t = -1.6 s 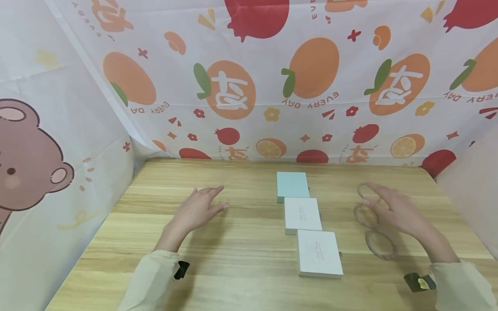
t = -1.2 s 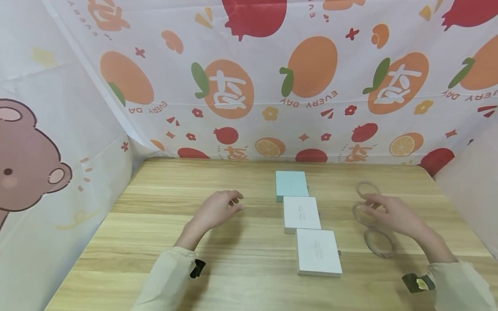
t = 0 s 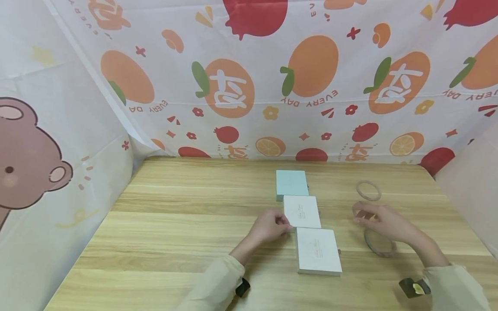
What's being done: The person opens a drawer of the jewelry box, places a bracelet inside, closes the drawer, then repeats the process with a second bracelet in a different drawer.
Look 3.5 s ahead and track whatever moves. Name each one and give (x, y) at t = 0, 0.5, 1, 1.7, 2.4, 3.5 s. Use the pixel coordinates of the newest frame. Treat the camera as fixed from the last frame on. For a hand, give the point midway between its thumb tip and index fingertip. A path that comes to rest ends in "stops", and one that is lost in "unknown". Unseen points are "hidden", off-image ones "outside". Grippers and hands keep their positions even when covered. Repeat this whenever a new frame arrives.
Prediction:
left hand: (278, 230) (283, 237) stops
right hand: (340, 216) (339, 218) (333, 226) (328, 235) (328, 241) (326, 247)

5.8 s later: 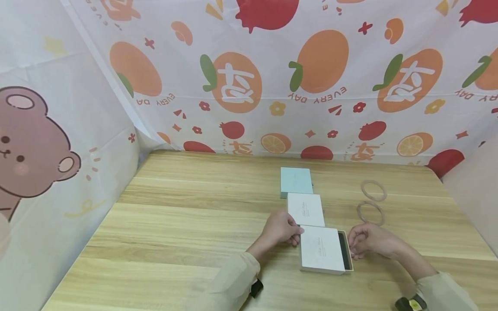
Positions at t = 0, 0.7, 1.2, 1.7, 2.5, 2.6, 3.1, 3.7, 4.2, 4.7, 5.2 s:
white jewelry box drawer with black lining: (345, 251) (347, 251) (347, 250) (349, 250) (354, 252) (355, 252) (357, 253) stops
right hand: (340, 250) (343, 250) (343, 249) (348, 250) (357, 251) (359, 251) (365, 253) (367, 253) (366, 253) (370, 253) (372, 249)

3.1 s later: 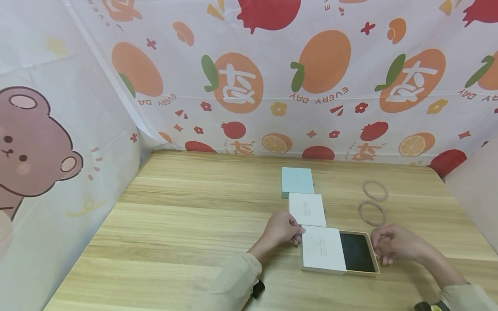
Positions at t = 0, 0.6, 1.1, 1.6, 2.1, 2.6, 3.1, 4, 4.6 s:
right hand: (366, 253) (368, 254) (368, 253) (371, 254) (373, 249) (384, 229) (386, 230) (387, 234) (386, 235)

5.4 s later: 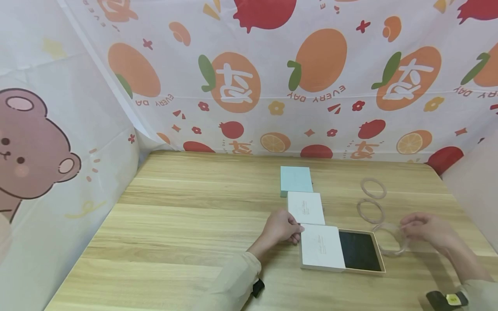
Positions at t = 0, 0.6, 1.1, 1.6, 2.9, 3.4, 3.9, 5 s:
translucent gray bangle bracelet: (390, 239) (393, 233) (383, 235) (371, 241) (359, 250) stops
right hand: (390, 230) (396, 223) (384, 224) (372, 229) (359, 237) (359, 238) (362, 237) (367, 238)

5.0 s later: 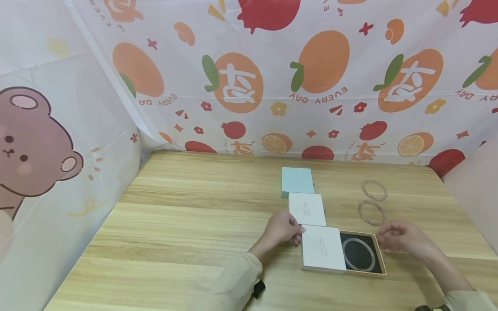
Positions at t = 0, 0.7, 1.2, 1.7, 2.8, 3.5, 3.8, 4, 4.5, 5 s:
right hand: (368, 240) (367, 247) (369, 248) (370, 247) (369, 250) (367, 250) (365, 251) stops

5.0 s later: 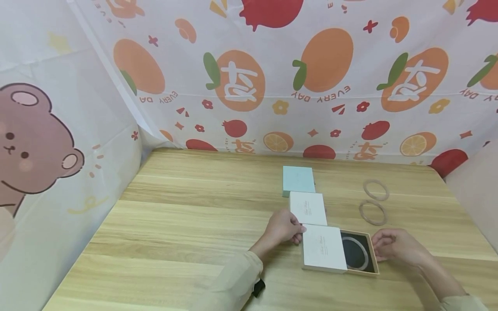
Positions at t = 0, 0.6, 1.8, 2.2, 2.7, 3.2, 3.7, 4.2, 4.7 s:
white jewelry box drawer with black lining: (359, 252) (352, 250) (345, 248) stops
left hand: (290, 234) (291, 233) (291, 234) (290, 234) (291, 234) (289, 230) (278, 214) stops
right hand: (363, 250) (350, 248) (335, 245) (332, 245) (332, 246) (333, 243) (336, 242) (337, 239) (337, 226)

